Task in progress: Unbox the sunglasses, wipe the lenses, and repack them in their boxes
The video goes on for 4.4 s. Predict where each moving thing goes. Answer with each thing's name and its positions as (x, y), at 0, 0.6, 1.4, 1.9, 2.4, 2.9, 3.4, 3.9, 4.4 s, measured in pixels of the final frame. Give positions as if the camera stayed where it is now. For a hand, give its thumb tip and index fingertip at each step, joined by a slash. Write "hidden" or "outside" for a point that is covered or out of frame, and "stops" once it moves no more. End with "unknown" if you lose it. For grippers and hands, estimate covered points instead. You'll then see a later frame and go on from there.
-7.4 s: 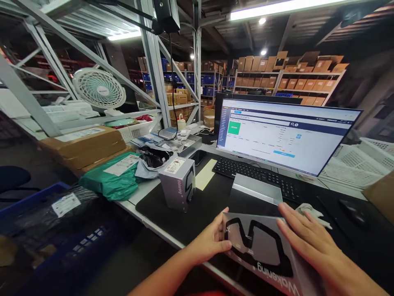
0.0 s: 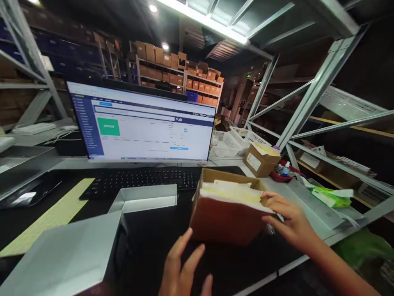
open cardboard box of labels: (229, 210) (227, 259) (231, 265) (222, 254) (230, 255) (225, 251) (226, 251) (225, 253) (226, 257)
zip bags of yellow label sheets: (233, 194) (233, 194) (231, 278) (223, 266) (220, 263) (222, 261) (221, 259) (221, 261) (219, 269)
left hand: (200, 267)/(204, 246) (189, 295)/(185, 292) outside (181, 295)/outside outside unknown
right hand: (264, 216)/(266, 221) (278, 270)/(273, 279) outside/(271, 286) (241, 259)/(234, 261) (255, 293)/(236, 281) (237, 247)/(232, 239) (241, 258)/(243, 266) (248, 294)/outside (242, 287)/(236, 293)

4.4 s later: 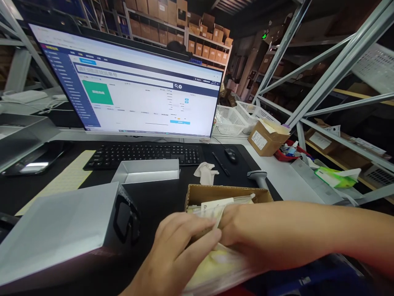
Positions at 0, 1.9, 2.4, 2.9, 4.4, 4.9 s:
open cardboard box of labels: (227, 230) (216, 228) (205, 241) (224, 234) outside outside
white Wakening product label: hidden hidden hidden hidden (207, 172) (210, 185)
yellow-backed label strip: hidden hidden hidden (216, 213) (222, 218) (222, 219)
zip bags of yellow label sheets: (219, 238) (215, 224) (209, 231) (226, 239) (237, 247) (237, 247)
left hand: (212, 292)/(218, 239) (225, 280)/(213, 225) (205, 266)/(211, 220) (218, 259)/(213, 210) (209, 205)/(214, 189) (221, 199)/(192, 162)

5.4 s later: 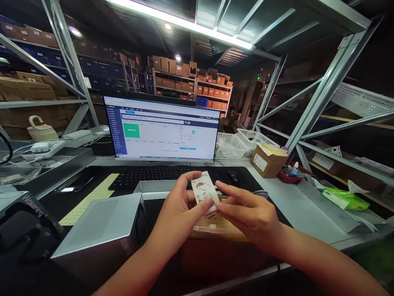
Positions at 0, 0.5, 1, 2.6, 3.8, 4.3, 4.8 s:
white Wakening product label: (205, 192) (205, 193) (209, 192) (209, 197) hidden outside (110, 264)
yellow-backed label strip: (211, 215) (212, 218) (212, 219) (216, 215) (214, 210) (210, 205) (210, 205)
left hand: (216, 196)/(201, 175) (216, 198)/(197, 173) (216, 201)/(200, 171) (210, 215)/(205, 175) outside/(199, 251) outside outside
right hand: (225, 211)/(216, 211) (225, 214)/(217, 213) (221, 211)/(214, 207) (217, 215)/(215, 216) unknown

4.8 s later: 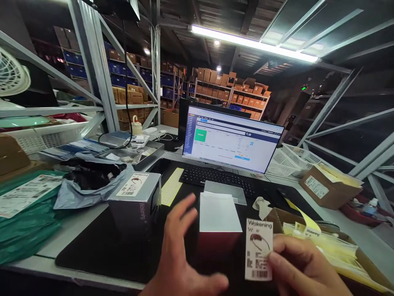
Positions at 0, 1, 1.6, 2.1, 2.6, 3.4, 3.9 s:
silver sunglasses box: (219, 226) (220, 262) (222, 258) (221, 257) (222, 265) (224, 262) (222, 259)
white Wakening product label: (259, 249) (234, 268) (230, 270) (231, 276) (231, 284) stops
left hand: (222, 272)/(193, 208) (222, 286)/(208, 228) (226, 288)/(210, 227) (227, 291)/(211, 232) (221, 292)/(218, 271) (217, 282)/(217, 266) (218, 283)/(218, 266)
right hand: (263, 253)/(262, 271) (237, 258)/(247, 288) (232, 260)/(243, 291) (229, 270)/(239, 295) (229, 272)/outside (236, 278)/outside (238, 277)/outside

